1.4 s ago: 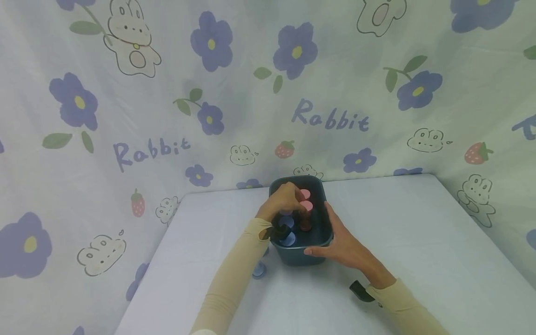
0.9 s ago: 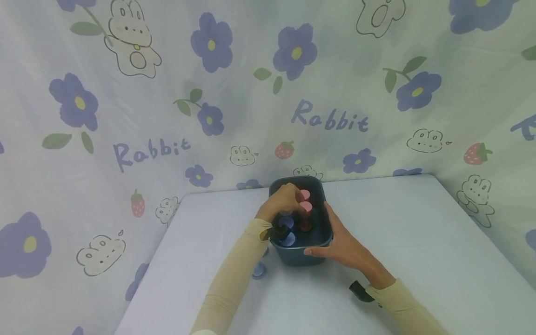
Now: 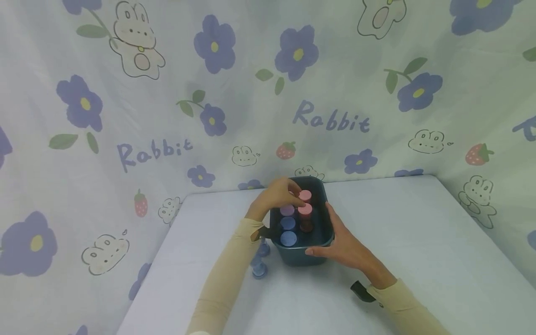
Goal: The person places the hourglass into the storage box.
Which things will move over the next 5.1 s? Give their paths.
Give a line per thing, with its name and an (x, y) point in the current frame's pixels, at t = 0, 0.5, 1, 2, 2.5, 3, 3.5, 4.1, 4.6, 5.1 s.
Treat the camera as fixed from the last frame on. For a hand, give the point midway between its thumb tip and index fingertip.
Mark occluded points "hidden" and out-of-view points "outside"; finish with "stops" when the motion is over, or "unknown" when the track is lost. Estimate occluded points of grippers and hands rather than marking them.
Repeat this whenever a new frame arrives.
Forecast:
blue hourglass: (264, 248) (264, 248) (264, 248) (264, 248) (261, 239) (260, 240) (257, 233) (255, 222) (260, 216) (263, 209)
left hand: (294, 200) (276, 191) (254, 199) (247, 226) (249, 233) (249, 233) (245, 226) (243, 213) (248, 207) (250, 203)

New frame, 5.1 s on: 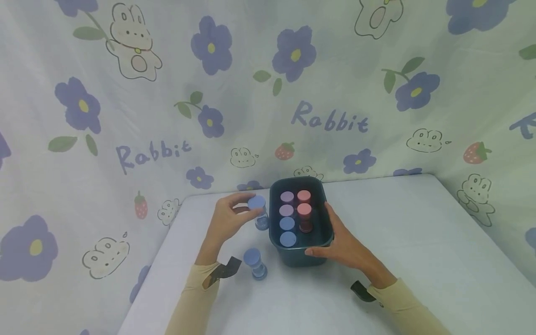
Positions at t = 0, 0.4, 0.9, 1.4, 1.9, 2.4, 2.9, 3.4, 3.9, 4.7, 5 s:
blue hourglass: (260, 212) (260, 206) (278, 204) (288, 206) (295, 209) (300, 211) (307, 219) (309, 224) stops
left hand: (249, 204) (251, 198) (268, 196) (278, 199) (285, 202) (291, 205) (298, 212) (301, 219) (301, 222) (302, 227) (302, 227)

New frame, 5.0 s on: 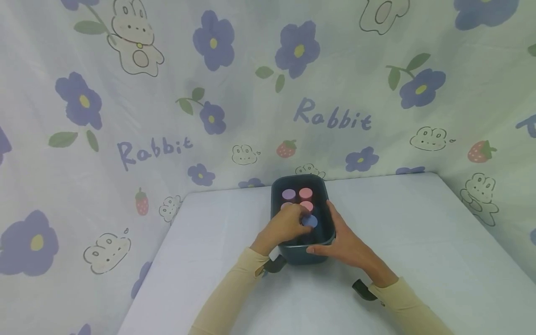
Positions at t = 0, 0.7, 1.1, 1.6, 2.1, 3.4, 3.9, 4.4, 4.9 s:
blue hourglass: (259, 261) (259, 261) (259, 261) (259, 261) (259, 261) (259, 261) (258, 261) (259, 260) (259, 247)
left hand: (303, 225) (303, 226) (303, 225) (303, 221) (295, 214) (242, 248) (247, 254) (249, 254) (247, 240)

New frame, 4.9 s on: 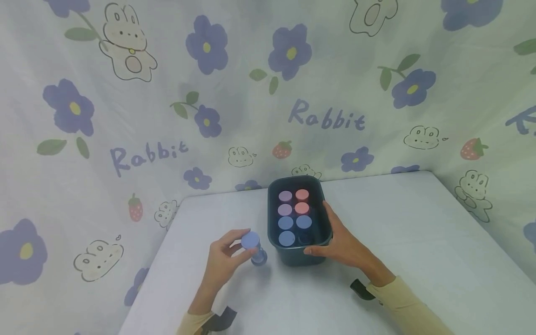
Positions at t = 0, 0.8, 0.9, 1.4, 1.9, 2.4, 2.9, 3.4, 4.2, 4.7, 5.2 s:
blue hourglass: (255, 249) (252, 231) (253, 228) (274, 218) (293, 219) (304, 224) (307, 229) (308, 234) (309, 236) stops
left hand: (243, 243) (236, 224) (238, 222) (261, 211) (282, 212) (294, 218) (298, 225) (301, 231) (301, 237) stops

